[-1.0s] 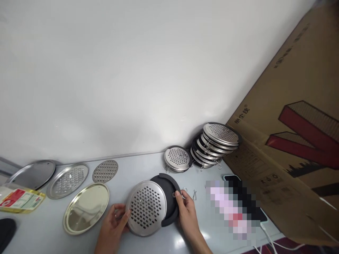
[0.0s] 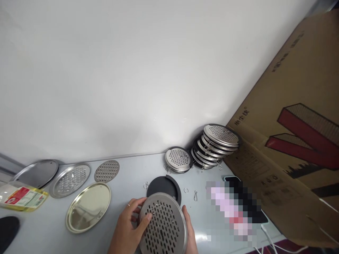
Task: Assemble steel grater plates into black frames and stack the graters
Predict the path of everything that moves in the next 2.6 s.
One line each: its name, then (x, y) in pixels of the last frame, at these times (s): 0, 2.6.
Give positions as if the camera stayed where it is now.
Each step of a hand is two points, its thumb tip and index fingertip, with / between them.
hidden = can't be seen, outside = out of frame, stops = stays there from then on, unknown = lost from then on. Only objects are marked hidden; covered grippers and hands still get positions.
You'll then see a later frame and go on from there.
perforated steel lid: (163, 226) (68, 178)
left hand: (150, 211)/(148, 201) (73, 189)/(72, 188)
right hand: (183, 204)/(158, 205) (169, 208)/(164, 202)

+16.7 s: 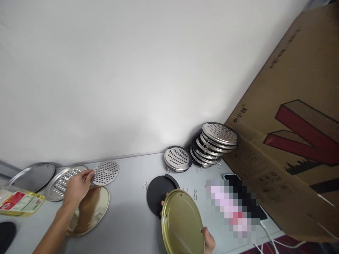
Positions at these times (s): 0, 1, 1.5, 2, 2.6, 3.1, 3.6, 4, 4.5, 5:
gold metal tray: (183, 224) (100, 212) (87, 210) (82, 215) (74, 222) stops
round black frame: (162, 195) (162, 195) (162, 195) (164, 197) (173, 208) (166, 222) (166, 227) (166, 231) (159, 226) (161, 226)
small metal clip with ring: hidden hidden hidden hidden (167, 206) (158, 226) (164, 224) (163, 223) (154, 213) (158, 215)
left hand: (94, 172)/(93, 172) (87, 207)/(88, 207) (69, 214)/(67, 212) unknown
right hand: (198, 223)/(195, 230) (174, 202)/(167, 197) (175, 204)/(169, 197) (174, 198)/(179, 185) (175, 206)/(171, 193) (165, 213)/(164, 199) unknown

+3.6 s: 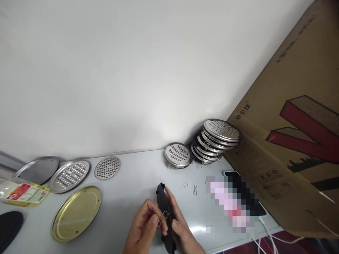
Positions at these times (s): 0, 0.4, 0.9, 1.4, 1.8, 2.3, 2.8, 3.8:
round black frame: (166, 219) (166, 223) (159, 218) (161, 218) (165, 215) (171, 233) (173, 237) (181, 222)
small metal clip with ring: (164, 216) (163, 215) (155, 206) (158, 208) (165, 219) (167, 230) (172, 230) (178, 234)
left hand: (156, 214)/(159, 222) (159, 211)/(156, 217) (151, 209)/(152, 210) (154, 211)/(158, 215) (159, 219)/(160, 229) (160, 229)/(161, 237) (168, 232)/(165, 245) (170, 240)/(167, 252)

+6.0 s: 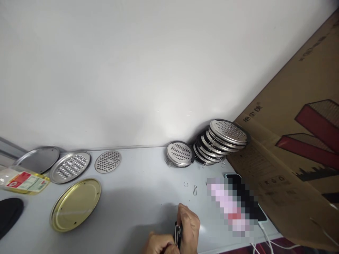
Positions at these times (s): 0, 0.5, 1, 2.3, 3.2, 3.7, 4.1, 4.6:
round black frame: (179, 234) (177, 235) (166, 212) (164, 198) stops
small metal clip with ring: hidden hidden (142, 223) (161, 215) (160, 217) (158, 216) (159, 215) (156, 212)
right hand: (183, 208)/(184, 228) (184, 210)/(184, 230) (163, 180)/(165, 187) (161, 212)/(160, 219) (162, 214)/(159, 219) (160, 220)/(157, 223) (157, 219)/(155, 223) (166, 213)/(158, 208)

